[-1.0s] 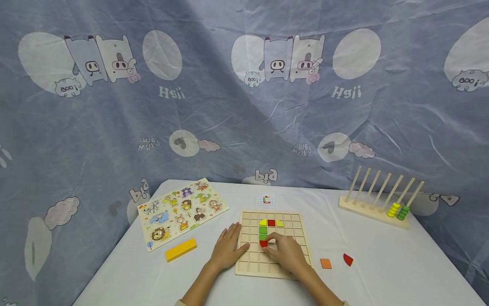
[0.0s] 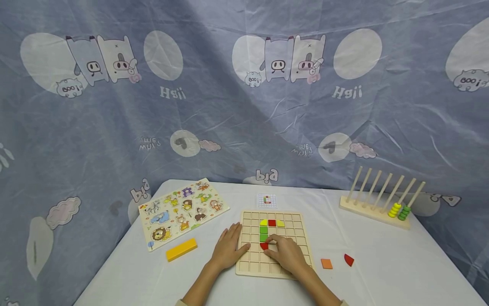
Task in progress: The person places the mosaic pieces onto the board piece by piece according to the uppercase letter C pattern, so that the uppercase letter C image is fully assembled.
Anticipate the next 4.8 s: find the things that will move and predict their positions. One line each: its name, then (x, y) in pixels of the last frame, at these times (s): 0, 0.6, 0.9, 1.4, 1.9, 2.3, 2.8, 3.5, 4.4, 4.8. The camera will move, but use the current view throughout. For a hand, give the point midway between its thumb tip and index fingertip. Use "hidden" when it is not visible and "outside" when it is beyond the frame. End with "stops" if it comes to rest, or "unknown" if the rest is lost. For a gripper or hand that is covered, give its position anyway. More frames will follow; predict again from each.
orange square mosaic piece: (327, 263) (327, 263) (327, 263) (327, 263) (327, 264) (326, 264) (319, 250) (283, 237) (274, 248) (274, 247)
right hand: (270, 247) (279, 248) (296, 250) (329, 258) (334, 265) (333, 264) (327, 253) (291, 240) (282, 248) (282, 248)

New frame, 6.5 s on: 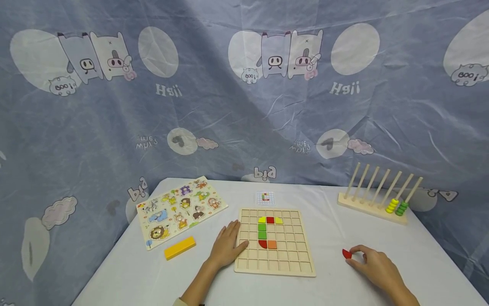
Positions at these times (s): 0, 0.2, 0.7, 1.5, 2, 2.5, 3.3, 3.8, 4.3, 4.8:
red quarter-circle mosaic piece: (347, 254) (347, 252) (330, 245) (324, 243) (320, 242) (319, 241) (307, 234) (285, 240) (282, 244) (281, 245)
right hand: (354, 259) (354, 258) (337, 248) (335, 243) (331, 239) (325, 242) (312, 237) (292, 242) (287, 246) (287, 246)

